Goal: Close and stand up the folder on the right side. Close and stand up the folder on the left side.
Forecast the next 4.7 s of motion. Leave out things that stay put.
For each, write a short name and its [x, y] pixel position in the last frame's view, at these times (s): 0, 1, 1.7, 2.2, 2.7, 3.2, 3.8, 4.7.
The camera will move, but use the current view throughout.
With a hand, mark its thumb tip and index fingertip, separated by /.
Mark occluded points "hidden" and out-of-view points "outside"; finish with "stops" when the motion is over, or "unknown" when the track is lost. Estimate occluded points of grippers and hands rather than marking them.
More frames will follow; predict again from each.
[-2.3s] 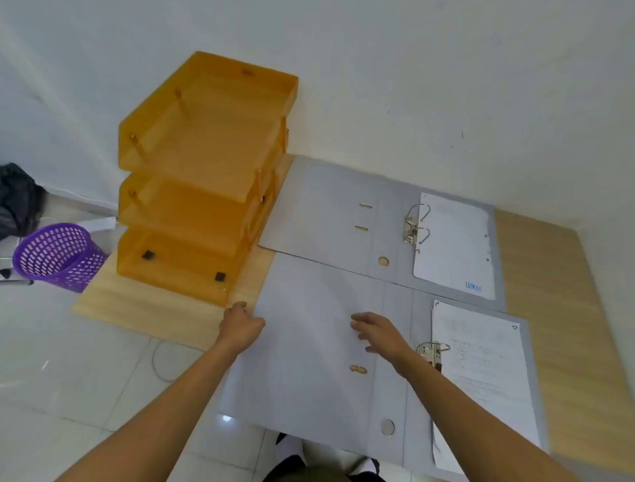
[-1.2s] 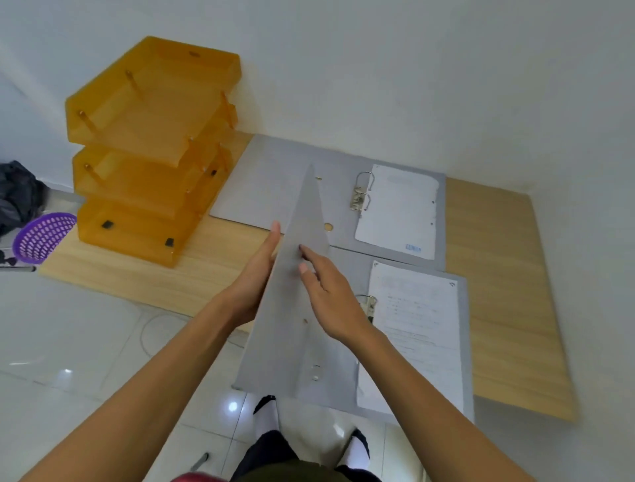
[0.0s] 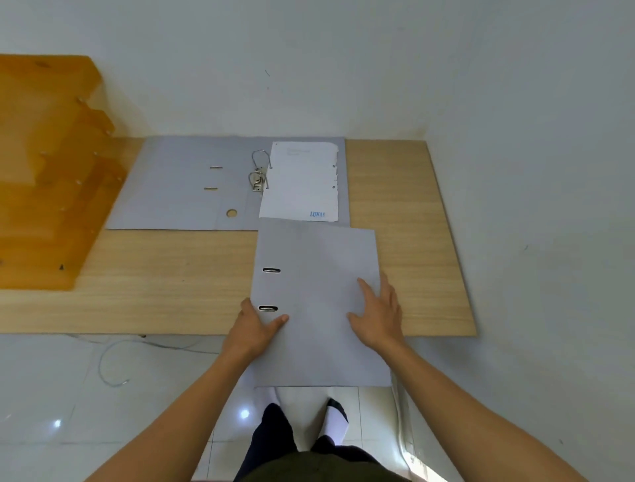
grey lever arch binder: [317, 303] [365, 262] [429, 190] [456, 162] [456, 139] [453, 137] [466, 144] [466, 144]
left hand: [286, 314]/[253, 305] [357, 221]/[371, 229] [421, 215]/[411, 169] [459, 195]/[440, 137] [466, 165]/[449, 114] [462, 162]/[445, 121] [346, 192]/[351, 192] [168, 226]/[159, 207]
right hand: [350, 312]/[361, 278] [379, 214]/[379, 212] [421, 198]/[442, 172] [479, 166]/[471, 178] [488, 168]/[478, 165] [488, 161]/[479, 156] [393, 197]/[387, 196] [225, 195]/[233, 196]

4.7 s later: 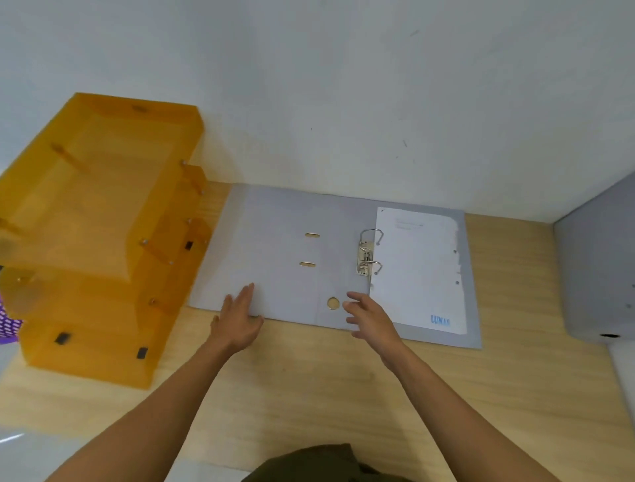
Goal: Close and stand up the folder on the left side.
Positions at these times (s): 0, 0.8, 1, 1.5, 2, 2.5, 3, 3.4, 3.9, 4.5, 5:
grey lever arch binder: [339, 262] [368, 269] [373, 273] [380, 278] [415, 276] [424, 285] [444, 323] [454, 326] [506, 294] [580, 288] [601, 272]
left hand: [261, 317]/[249, 286] [254, 290]/[219, 280] [253, 278]/[247, 277] [295, 254]/[313, 220] [390, 228]/[400, 211] [399, 308]/[372, 279] [451, 369]/[398, 328] [433, 310]/[447, 341] [615, 339]/[590, 322] outside/[631, 328] outside
right hand: [344, 302]/[346, 294] [330, 305]/[337, 287] [315, 297]/[322, 280] [312, 226]/[301, 211] [393, 222]/[407, 193] [499, 304]/[517, 253] [491, 364]/[504, 324] [508, 345]/[503, 327] [627, 316]/[576, 284] outside outside

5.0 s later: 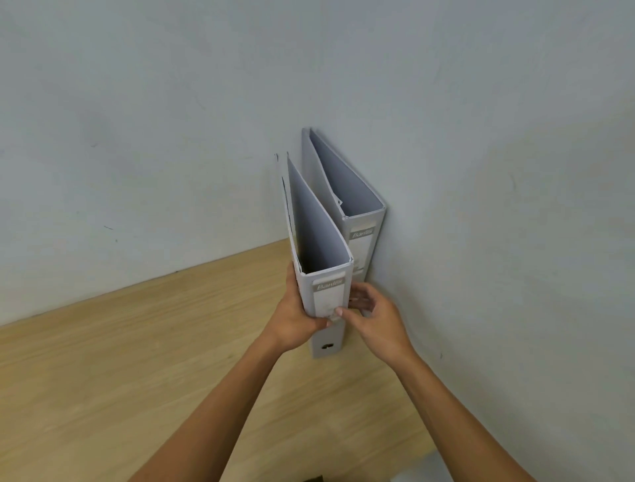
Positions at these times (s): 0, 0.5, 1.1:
grey lever arch binder: [317, 258] [314, 232] [310, 228]
left hand: [331, 325]/[307, 273] [326, 288]/[298, 245] [322, 283]/[298, 244]
right hand: [337, 313]/[343, 288] [328, 274]/[344, 279] [323, 271]/[337, 281]

